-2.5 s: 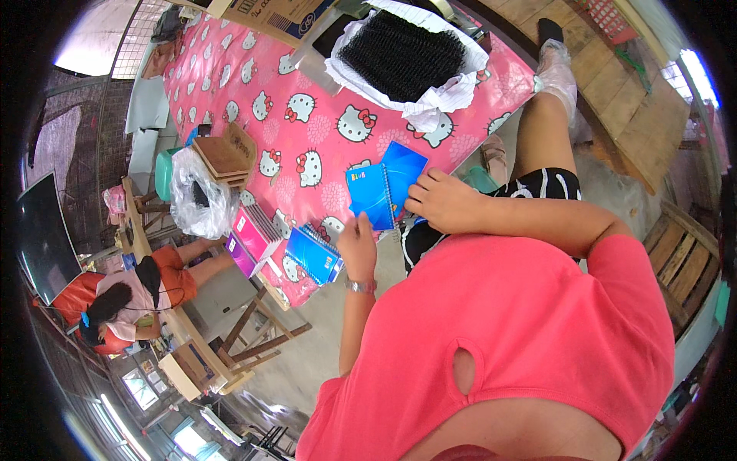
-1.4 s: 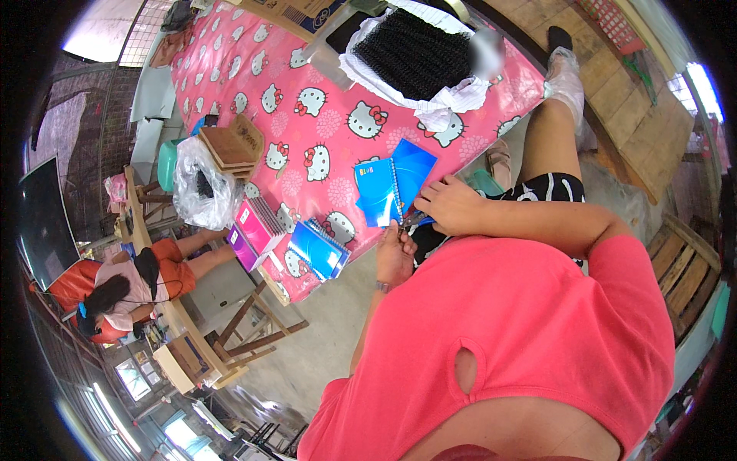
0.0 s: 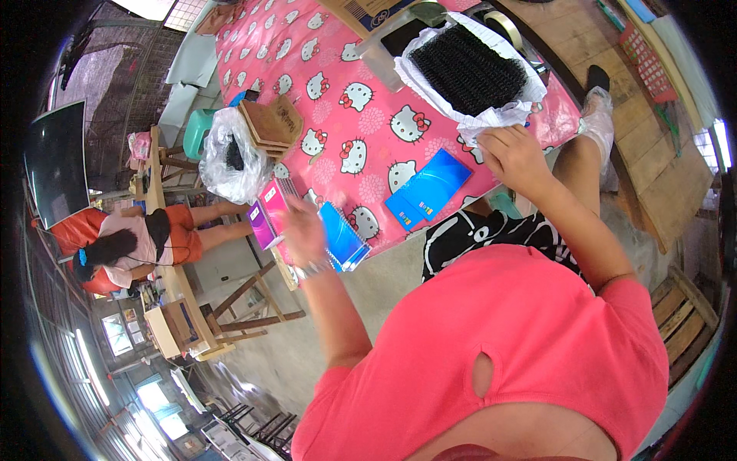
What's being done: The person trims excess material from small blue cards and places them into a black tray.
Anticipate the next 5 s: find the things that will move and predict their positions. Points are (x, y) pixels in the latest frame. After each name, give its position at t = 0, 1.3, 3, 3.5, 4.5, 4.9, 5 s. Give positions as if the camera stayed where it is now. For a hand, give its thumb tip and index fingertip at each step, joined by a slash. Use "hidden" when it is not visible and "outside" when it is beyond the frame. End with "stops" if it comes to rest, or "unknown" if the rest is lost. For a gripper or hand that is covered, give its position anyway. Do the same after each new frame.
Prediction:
blue spiral notebook: (440, 179) (431, 173) (427, 186) stops
left hand: (279, 208)/(289, 195) (420, 172)/(416, 164) (435, 204)/(436, 195) (437, 203)/(438, 191) (424, 205)/(422, 194) stops
right hand: (488, 152)/(486, 139) (448, 74)/(447, 65) (465, 186)/(453, 181) (468, 196)/(452, 187) (451, 208)/(446, 193) (449, 213)/(449, 196) (450, 210)/(454, 200)

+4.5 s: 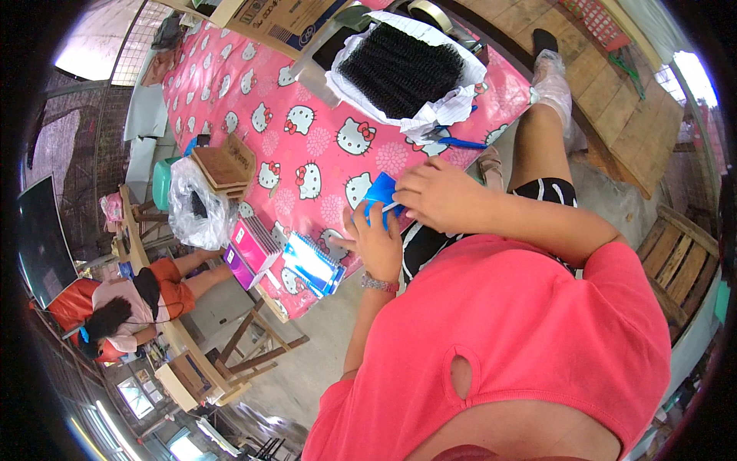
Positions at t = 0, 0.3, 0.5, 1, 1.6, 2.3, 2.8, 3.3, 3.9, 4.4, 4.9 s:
left hand: (386, 215)/(381, 205) (390, 218)/(383, 205) (388, 217)/(382, 204) (392, 217)/(384, 204) (389, 216)/(381, 202) (389, 216)/(382, 201) (391, 216)/(381, 202) (387, 219)/(380, 207) (367, 214)/(363, 202) (375, 220)/(369, 210) (375, 217)/(367, 211)
right hand: (411, 215)/(403, 200) (411, 220)/(407, 203) (412, 216)/(414, 204) (410, 211)/(403, 201) (401, 210)/(400, 203) (412, 211)/(409, 201) (408, 216)/(405, 209) (402, 215)/(405, 212) (388, 208)/(388, 202) (389, 216)/(393, 214) (386, 214)/(388, 211)

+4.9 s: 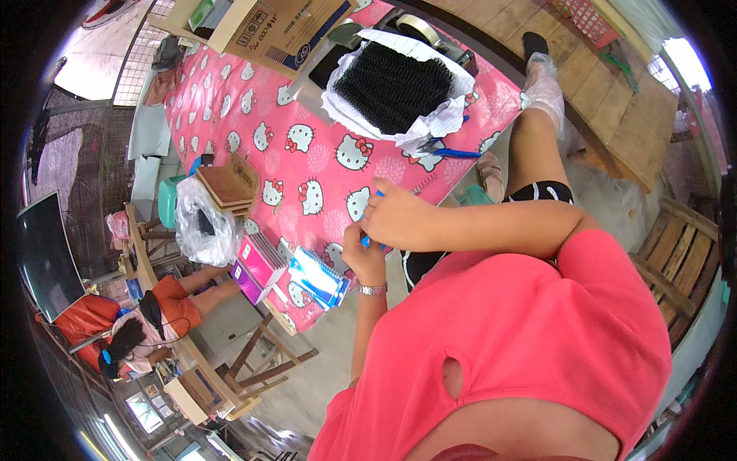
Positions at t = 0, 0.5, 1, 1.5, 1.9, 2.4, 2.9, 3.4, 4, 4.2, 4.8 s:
blue spiral notebook: (373, 214) (372, 204) (375, 202) (375, 200) (362, 224) (374, 220) (374, 224) (372, 225) (355, 238) (330, 286) (318, 287)
blue-handled cutting pliers: (450, 151) (445, 147) (395, 225) (385, 233) (419, 197) (429, 239) (415, 246) (419, 245) (425, 232) (427, 175) (428, 161)
black spiral binding coil: (419, 187) (367, 205) (367, 201) (369, 200) (360, 224) (393, 220) (392, 219) (390, 220) (378, 238) (341, 301) hidden
left hand: (376, 230)/(368, 224) (360, 229)/(353, 222) (360, 227)/(354, 221) (363, 228)/(358, 220) (340, 245)/(337, 234) (378, 238)/(380, 242) (386, 246)/(401, 254) (384, 246)/(398, 256) (362, 273)/(368, 290) (317, 307)/(314, 320) (220, 241)/(206, 240)
right hand: (385, 227)/(388, 224) (438, 160)/(448, 152) (408, 236)/(411, 222) (388, 246)/(396, 240) (420, 217)/(410, 186) (436, 235)/(423, 226) (423, 239)/(414, 230) (426, 247)/(423, 229) (432, 245)/(424, 224) (430, 192)/(424, 169) (403, 122)/(406, 116)

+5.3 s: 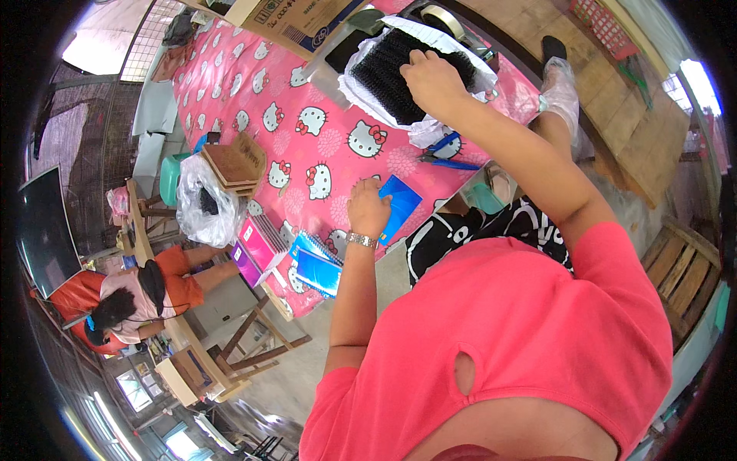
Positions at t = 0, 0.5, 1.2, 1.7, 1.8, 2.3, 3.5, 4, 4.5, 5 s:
left hand: (387, 198)/(378, 184) (387, 197)/(375, 182) (389, 199)/(377, 188) (393, 197)/(382, 182) (393, 197)/(383, 183) (396, 208)/(394, 198) (411, 207)/(405, 195) (400, 212)/(393, 196) stops
right hand: (411, 80)/(413, 74) (403, 65)/(395, 58) (414, 197)/(413, 191) (417, 191)/(422, 184) (417, 189)/(422, 185) (435, 189)/(418, 182) (433, 201)/(417, 185) (421, 209)/(414, 195) (424, 213)/(425, 200) (421, 217)/(419, 202)

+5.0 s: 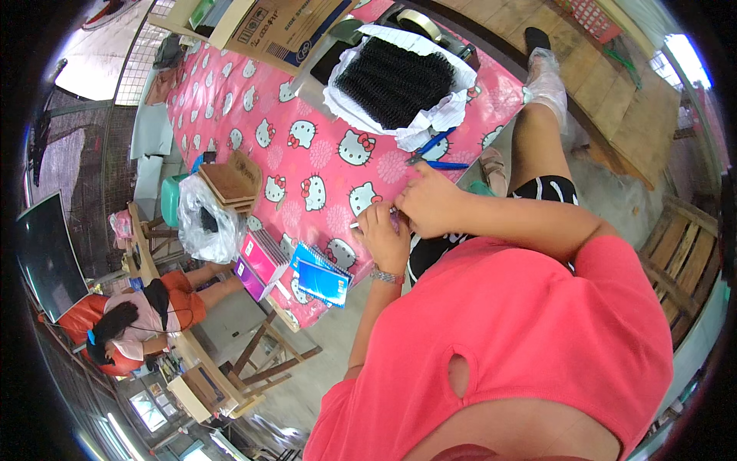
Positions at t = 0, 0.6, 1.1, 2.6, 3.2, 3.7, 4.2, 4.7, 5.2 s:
blue spiral notebook: (388, 214) (384, 215) (377, 212) (368, 213) (371, 193) (372, 189) (371, 196) (384, 212) (380, 213)
blue-handled cutting pliers: (431, 156) (431, 156) (431, 156) (431, 156) (408, 196) (370, 221) (394, 235) (429, 219) (419, 232)
black spiral binding coil: hidden (385, 214) (377, 211) (366, 215) (360, 188) (361, 187) (365, 196) (396, 210) (398, 208)
left hand: (399, 218)/(390, 205) (400, 219)/(384, 208) (378, 218)/(373, 205) (375, 205)/(370, 207) (351, 215)/(346, 214) (356, 216)/(352, 213) (355, 221)/(352, 214) (380, 196)/(382, 190) (398, 234)/(411, 237)
right hand: (415, 219)/(412, 205) (410, 219)/(403, 208) (394, 201)/(391, 197) (383, 211)/(375, 204) (414, 205)/(415, 186) (373, 229)/(371, 213) (380, 235)/(386, 233) (436, 221)/(427, 207) (428, 222)/(419, 215)

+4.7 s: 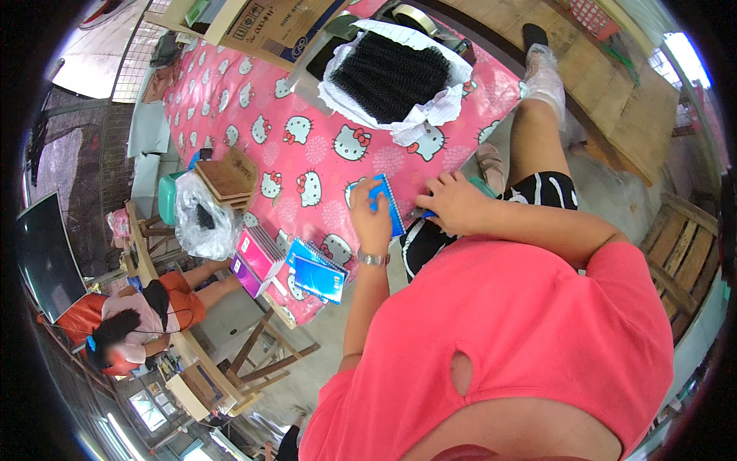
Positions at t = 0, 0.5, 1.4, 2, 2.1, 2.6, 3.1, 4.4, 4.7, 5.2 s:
blue spiral notebook: (381, 206) (378, 207) (380, 207) (268, 215) (274, 226) (318, 274) (317, 275) hidden hidden hidden
blue-handled cutting pliers: (427, 213) (417, 226) (424, 226) (412, 177) (405, 174) (404, 178) (413, 156) stops
stack of blue spiral notebooks: (317, 270) (317, 270) (317, 270) (317, 270) (317, 270) (317, 270) (317, 270) (361, 203) (363, 202) (369, 202)
black spiral binding coil: (394, 204) (396, 202) (398, 201) (278, 202) (280, 215) hidden hidden hidden hidden hidden
left hand: (378, 190)/(380, 184) (395, 228)/(408, 232) (398, 226)/(408, 233) (303, 234)/(313, 229) (297, 244)/(308, 237) (323, 267)/(334, 255) (237, 256)/(237, 254) (376, 221)/(337, 200) (391, 217)/(339, 198) (395, 217)/(351, 199)
right hand: (435, 216)/(426, 201) (426, 217)/(417, 209) (437, 240)/(442, 231) (424, 191)/(422, 167) (420, 185)/(415, 160) (425, 180)/(409, 155) (429, 165)/(416, 141) (386, 225)/(357, 171) (391, 224)/(366, 172) (400, 211)/(369, 178)

